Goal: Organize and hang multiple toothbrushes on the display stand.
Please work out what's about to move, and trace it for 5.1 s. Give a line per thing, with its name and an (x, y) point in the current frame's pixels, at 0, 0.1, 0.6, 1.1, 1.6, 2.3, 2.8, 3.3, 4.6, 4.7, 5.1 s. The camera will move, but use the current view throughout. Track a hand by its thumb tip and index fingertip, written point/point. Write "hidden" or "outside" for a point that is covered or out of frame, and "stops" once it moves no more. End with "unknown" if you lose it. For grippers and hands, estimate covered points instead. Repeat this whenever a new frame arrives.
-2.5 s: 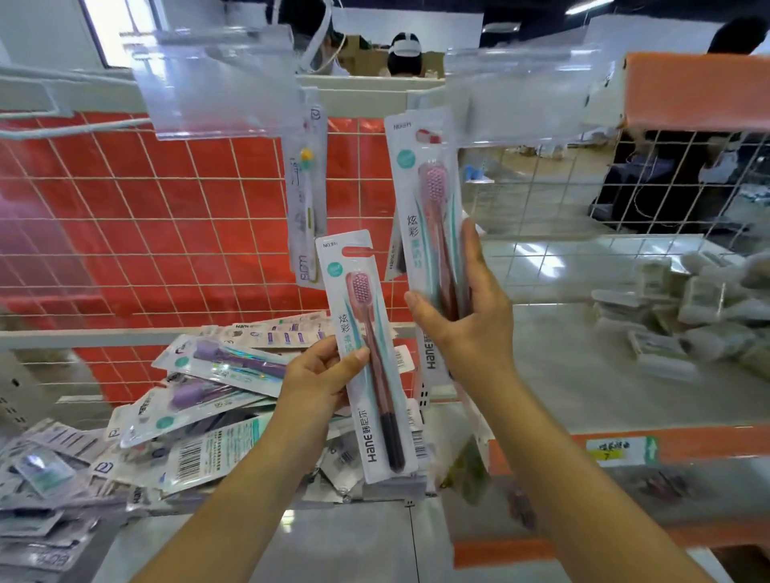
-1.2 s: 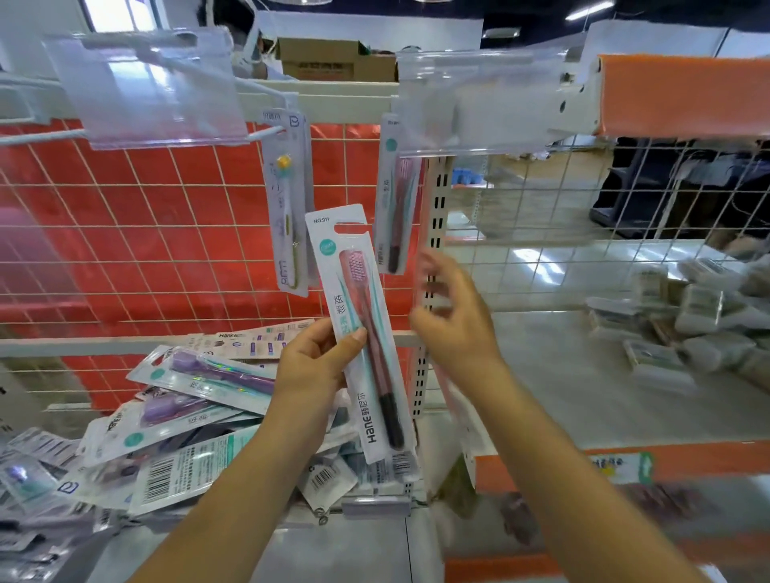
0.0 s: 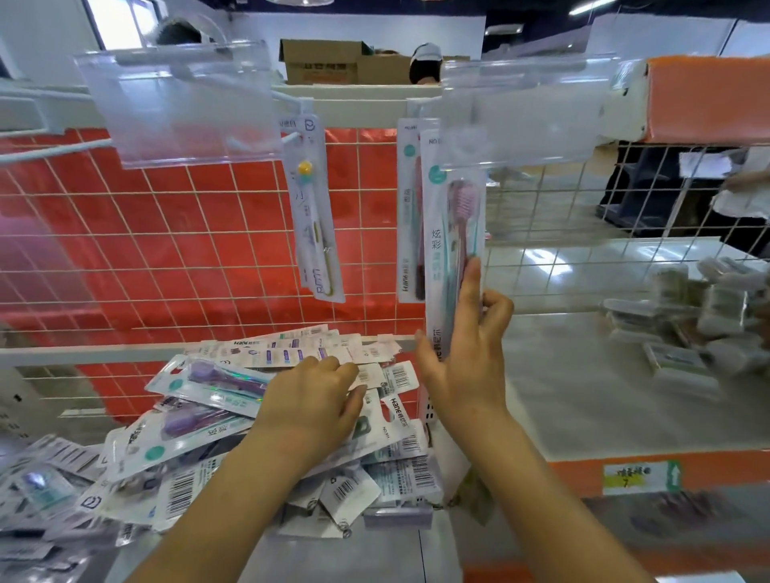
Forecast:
pink Hane toothbrush pack: (455, 244) (449, 240) (421, 205) (414, 220) stops
purple Hane toothbrush pack: (219, 383) (219, 383) (219, 383) (219, 383) (219, 383) (206, 389) (197, 394) (193, 398) (135, 331) (104, 332) outside
purple Hane toothbrush pack: (190, 430) (190, 430) (190, 430) (190, 430) (190, 430) (190, 430) (190, 430) (190, 430) (141, 362) (91, 357) outside
left hand: (352, 410)/(342, 399) (353, 404)/(342, 397) (365, 373)/(362, 349) (325, 396)/(319, 383) (191, 407)/(191, 390) (155, 410)/(164, 411) (151, 423)/(154, 425) (141, 404)/(162, 397) (139, 409)/(176, 389) (144, 417)/(186, 373) (51, 410)/(105, 365)
right hand: (416, 327)/(481, 257) (409, 321)/(475, 251) (400, 258)/(443, 199) (364, 321)/(384, 277) (237, 417)/(244, 348) (229, 440)/(224, 349) (233, 435)/(210, 352) (225, 441)/(214, 339) (188, 388)/(177, 313) (161, 394)/(156, 301) (50, 485)/(53, 324)

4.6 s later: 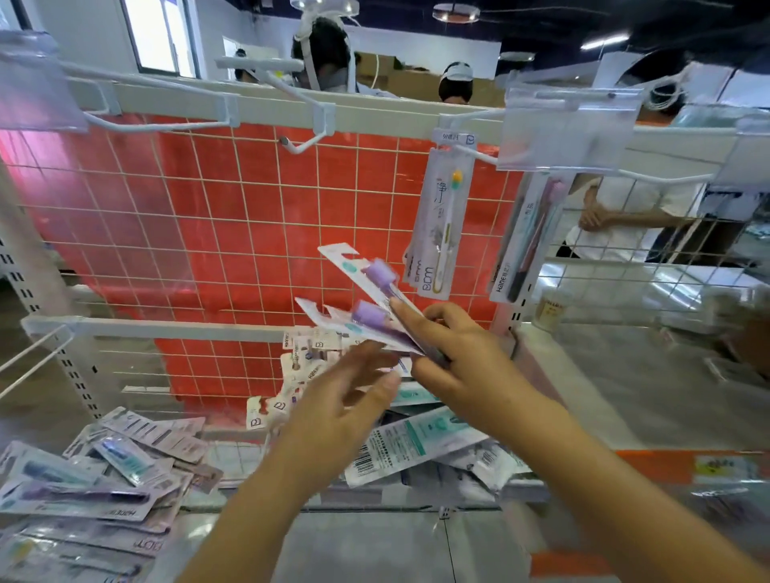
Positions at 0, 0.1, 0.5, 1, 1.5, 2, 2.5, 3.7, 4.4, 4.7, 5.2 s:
purple Hane toothbrush pack: (391, 301) (390, 298) (378, 356) (334, 380) (335, 394) (269, 261) (296, 242) (255, 202) (255, 202) (255, 202) hidden
purple Hane toothbrush pack: (373, 328) (366, 318) (316, 349) (264, 375) (214, 378) (173, 401) (166, 421) (161, 352) (249, 256) (284, 241) (314, 210)
left hand: (405, 364)/(409, 352) (427, 367)/(428, 339) (368, 354)/(383, 325) (311, 366)/(314, 343) (247, 340)/(263, 306) (208, 359)/(228, 327) (198, 375)/(214, 343) (232, 338)/(234, 310) (238, 391)/(223, 386) (242, 383)/(244, 366) (221, 382)/(221, 357)
right hand: (408, 354)/(386, 291) (401, 355)/(388, 278) (348, 417)/(372, 286) (321, 444)/(365, 306) (316, 444)/(377, 318) (289, 332)/(315, 224) (279, 291)/(337, 217) (176, 462)/(250, 330) (271, 346)/(307, 251) (282, 327)/(338, 239) (312, 269)/(371, 218)

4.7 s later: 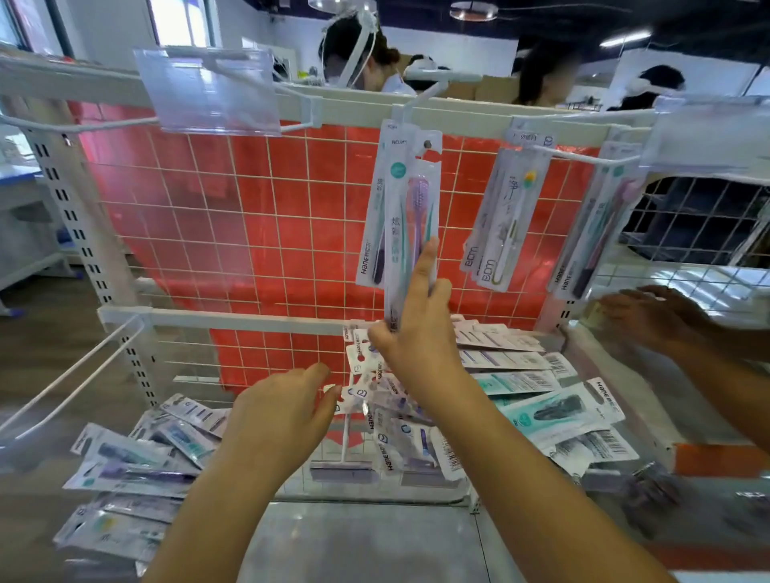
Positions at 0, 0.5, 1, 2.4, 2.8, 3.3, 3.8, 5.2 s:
purple Hane toothbrush pack: (411, 234) (400, 207) (396, 197) stops
blue Hane toothbrush pack: hidden hidden hidden (442, 383) (442, 383) (448, 384) (473, 350) (475, 343)
green Hane toothbrush pack: (529, 422) (529, 422) (529, 422) (529, 422) (507, 404) (515, 409) (585, 388) hidden
left hand: (346, 368)/(340, 353) (328, 366)/(318, 345) (335, 339)/(320, 315) (394, 414)/(407, 402) (403, 398)/(406, 397) (386, 404)/(395, 380) (409, 388)/(420, 372) (520, 429)/(497, 392)
right hand: (375, 317)/(440, 234) (385, 263)/(441, 215) (389, 296)/(408, 278) (480, 437)/(452, 366) (470, 418)/(448, 364) (479, 412)/(455, 377) (501, 382)/(488, 359) (499, 370)/(491, 364)

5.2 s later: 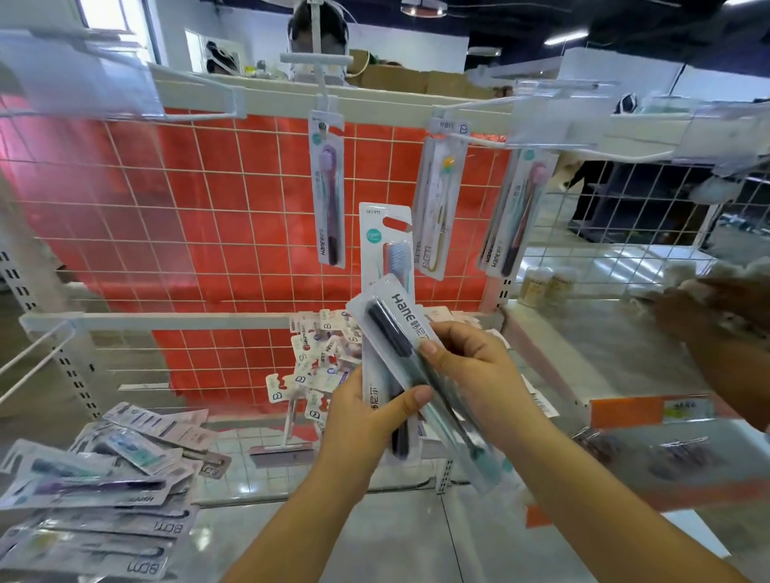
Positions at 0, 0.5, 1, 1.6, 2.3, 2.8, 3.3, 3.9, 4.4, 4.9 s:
blue Hane toothbrush pack: (387, 315) (365, 320) (335, 322) (236, 286) (324, 325) (388, 341) (359, 403) (193, 359) (76, 247) (179, 213)
green Hane toothbrush pack: (427, 379) (496, 360) (463, 342) (408, 359) (449, 387) (511, 361) (480, 415) (325, 385) (251, 408) (274, 405)
left hand: (432, 391)/(413, 360) (419, 369)/(402, 351) (397, 380)/(383, 352) (304, 318)/(293, 302) (373, 383)/(357, 357) (429, 407)/(402, 377) (403, 461)/(392, 447) (256, 423)/(248, 385) (160, 310)/(162, 297) (225, 278)/(216, 271)
right hand: (415, 340)/(405, 334) (507, 295)/(503, 293) (504, 316)/(491, 310) (473, 402)/(481, 374) (415, 444)/(484, 354) (473, 408)/(532, 326) (451, 468)/(503, 378) (288, 432)/(346, 339) (209, 458)/(270, 370) (234, 454)/(295, 369)

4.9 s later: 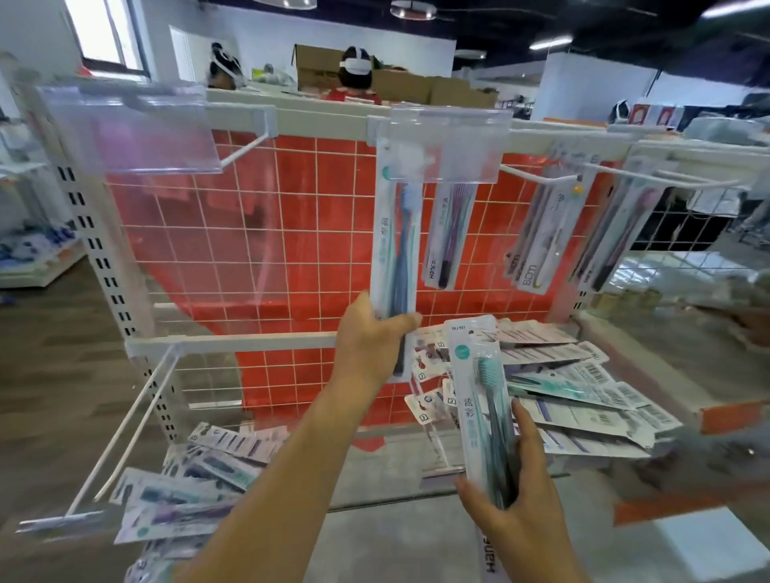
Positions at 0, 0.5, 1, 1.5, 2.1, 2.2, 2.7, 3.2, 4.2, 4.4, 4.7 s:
blue Hane toothbrush pack: (397, 252) (372, 222) (372, 211) stops
green Hane toothbrush pack: (484, 433) (514, 433) (492, 450) (364, 434) (189, 295) (202, 275) (250, 246) (272, 214) stops
left hand: (419, 311)/(402, 303) (391, 254)/(376, 259) (371, 388)/(370, 388) (369, 468)/(371, 451) (195, 313)/(200, 298) (203, 293)/(209, 281) (247, 257)/(252, 247) (271, 221)/(261, 208) (327, 373)/(321, 339) (367, 390)/(363, 352) (436, 388)/(432, 352)
right hand: (450, 482)/(507, 398) (477, 486)/(540, 402) (456, 489)/(532, 412) (355, 480)/(387, 398) (271, 519)/(298, 423) (284, 512)/(319, 417) (327, 489)/(365, 405) (363, 498)/(392, 401) (386, 468)/(416, 388) (408, 462)/(438, 380) (475, 432)/(490, 368)

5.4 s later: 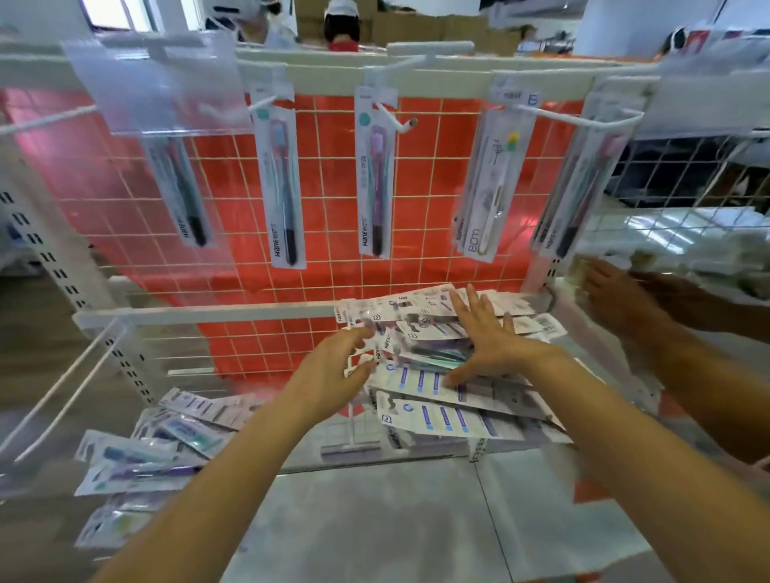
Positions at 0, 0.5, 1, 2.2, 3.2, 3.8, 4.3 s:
BOM toothbrush pack, yellow-green bristles: hidden (427, 355) (424, 348) (451, 302) (371, 348) (340, 382) (369, 377)
BOM toothbrush pack, pink-blue bristles: hidden (435, 339) (444, 336) (470, 296) (448, 351) (427, 389) (453, 383)
left hand: (375, 357)/(374, 324) (365, 369)/(366, 343) (368, 372)/(370, 347) (380, 329)/(380, 303) (412, 419)/(393, 370) (389, 450)/(371, 394) (420, 442)/(407, 394)
right hand: (441, 383)/(450, 287) (443, 363)/(439, 303) (442, 350)/(440, 325) (465, 308)/(455, 311) (414, 358)/(421, 322) (396, 422)/(413, 341) (423, 414)/(451, 337)

